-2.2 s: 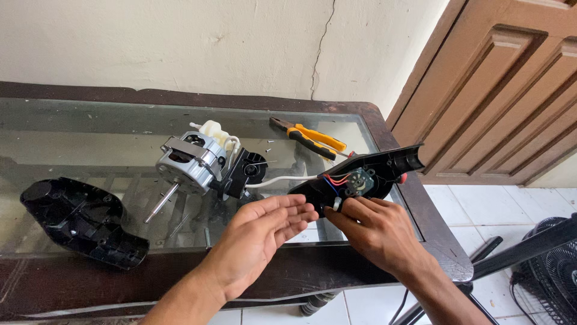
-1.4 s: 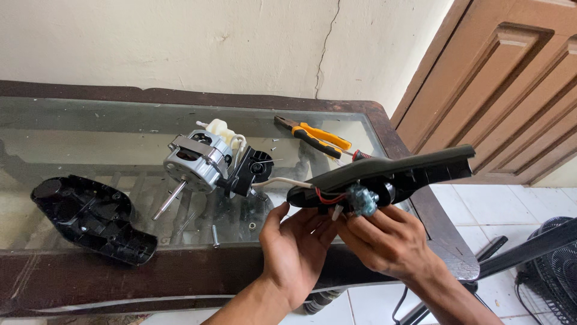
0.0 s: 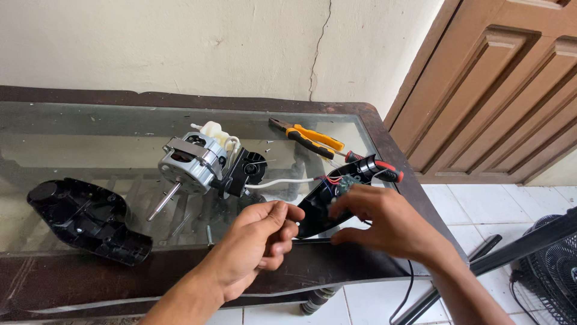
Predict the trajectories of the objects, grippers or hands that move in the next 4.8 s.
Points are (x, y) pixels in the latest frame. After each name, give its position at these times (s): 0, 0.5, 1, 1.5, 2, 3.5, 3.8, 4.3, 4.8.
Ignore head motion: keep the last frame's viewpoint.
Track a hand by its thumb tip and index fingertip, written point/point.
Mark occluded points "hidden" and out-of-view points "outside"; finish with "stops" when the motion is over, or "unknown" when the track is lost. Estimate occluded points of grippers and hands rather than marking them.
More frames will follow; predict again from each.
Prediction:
black housing half with switch and wires: (334, 194) (331, 199) (324, 204) (327, 201) (321, 202) (316, 197) (315, 197) (320, 193) (315, 193)
small clear plastic clip: hidden (326, 212) (311, 208) (305, 214) (301, 210) (297, 209) (290, 207) stops
left hand: (284, 204)/(302, 220) (295, 204)/(310, 212) (297, 216)/(295, 197) (295, 223)/(296, 217) (295, 221)/(288, 213) (287, 219)/(285, 189) (285, 219)/(278, 214) (288, 217)/(284, 209) (287, 216)/(287, 204)
right hand: (339, 241)/(337, 216) (366, 193)/(335, 181) (315, 212)/(305, 196) (322, 212)/(311, 201) (343, 212)/(313, 200) (304, 216)/(303, 198) (312, 203)/(309, 195) (326, 213)/(302, 200) (326, 220)/(302, 204)

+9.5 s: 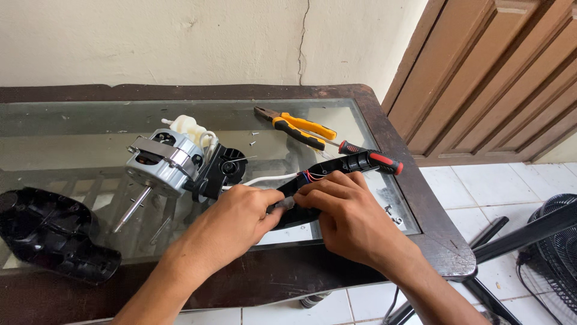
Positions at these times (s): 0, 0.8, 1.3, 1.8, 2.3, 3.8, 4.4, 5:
black housing half with switch and wires: (310, 183) (309, 193) (318, 193) stops
small clear plastic clip: (286, 203) (282, 182) (246, 175) (265, 182) (281, 181) (301, 201) (294, 217) (287, 233)
left hand: (284, 210)/(285, 200) (268, 190)/(277, 196) (238, 179)/(256, 184) (258, 184)/(278, 185) (270, 184)/(288, 184) (289, 191)/(300, 207) (248, 208)/(270, 203) (249, 227)/(257, 219)
right hand: (331, 215)/(303, 204) (329, 209)/(302, 174) (298, 208)/(291, 197) (286, 219)/(278, 203) (296, 201)/(298, 186) (307, 195)/(299, 183) (314, 224)/(316, 205) (286, 243)/(296, 232)

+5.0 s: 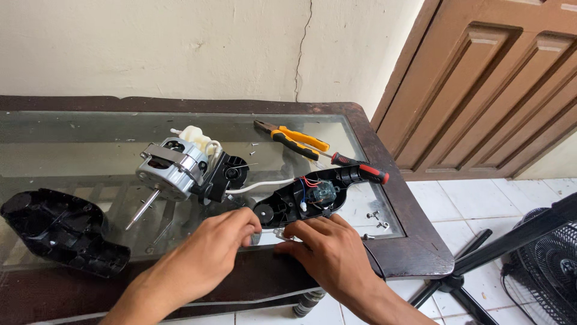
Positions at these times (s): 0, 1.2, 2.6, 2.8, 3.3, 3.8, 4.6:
black housing cover with label: (62, 230) (62, 230) (62, 230) (62, 230) (62, 230) (62, 230) outside
left hand: (245, 233)/(254, 226) (235, 240)/(254, 216) (159, 229)/(161, 216) (115, 198)/(115, 189) (89, 239)/(77, 174) (91, 245)/(66, 165) (33, 253)/(2, 188)
right hand: (281, 249)/(291, 239) (286, 253)/(303, 240) (308, 237)/(304, 218) (307, 235)/(305, 217) (319, 232)/(313, 218) (321, 229)/(320, 215) (309, 226)/(307, 213)

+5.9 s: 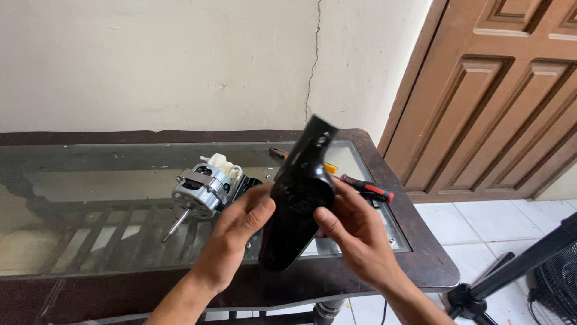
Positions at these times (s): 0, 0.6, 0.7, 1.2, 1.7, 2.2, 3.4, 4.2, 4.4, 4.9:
black housing cover with label: (298, 194) (262, 198) (270, 200) (218, 177) (229, 173) (236, 174) (281, 170) (298, 166) (314, 159) (343, 174)
red and black screwdriver: (357, 184) (350, 182) (351, 182) (357, 185) (356, 183) (373, 172) (379, 219) (405, 155) (405, 155) (401, 159)
left hand: (263, 206)/(287, 193) (242, 181)/(258, 187) (250, 179)/(264, 183) (190, 160)/(218, 165) (200, 159)/(228, 163) (201, 158)/(232, 163) (241, 171)/(266, 171) (290, 180)/(290, 167) (306, 186)/(304, 172) (335, 205)/(331, 194)
right hand: (320, 215)/(317, 179) (353, 182)/(352, 173) (360, 182)/(359, 174) (390, 199)/(390, 190) (363, 186)/(370, 186) (382, 171)/(384, 171) (392, 252)/(458, 227) (471, 150)/(484, 122) (461, 155)/(458, 131) (438, 140)/(425, 129)

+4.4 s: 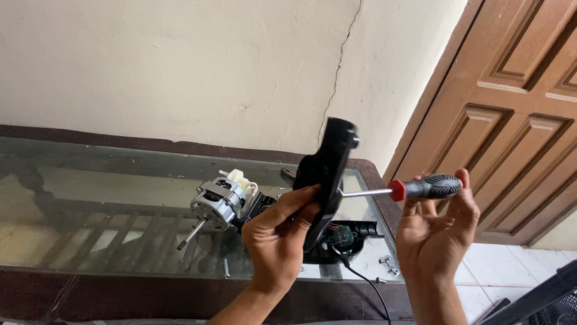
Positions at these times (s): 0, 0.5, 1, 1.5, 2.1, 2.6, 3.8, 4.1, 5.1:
black housing cover with label: (325, 183) (350, 200) (364, 217) (343, 223) (329, 223) (318, 217) (321, 222) stops
red and black screwdriver: (410, 190) (406, 193) (403, 181) (367, 192) (352, 185) (359, 177) (364, 176) (364, 178) (370, 176)
left hand: (315, 209)/(315, 194) (341, 230)/(339, 218) (362, 240)/(334, 211) (357, 236)/(336, 189) (336, 231)/(341, 211) (319, 206)/(326, 202) (317, 199)/(331, 198) (321, 202)/(333, 201) (322, 198)/(333, 199)
right hand: (463, 195)/(460, 172) (442, 178)/(429, 167) (426, 158)/(403, 156) (374, 176)/(353, 175) (373, 170)/(351, 172) (380, 164)/(374, 161) (391, 173)/(381, 158) (391, 174)/(380, 158) (407, 169)/(385, 160)

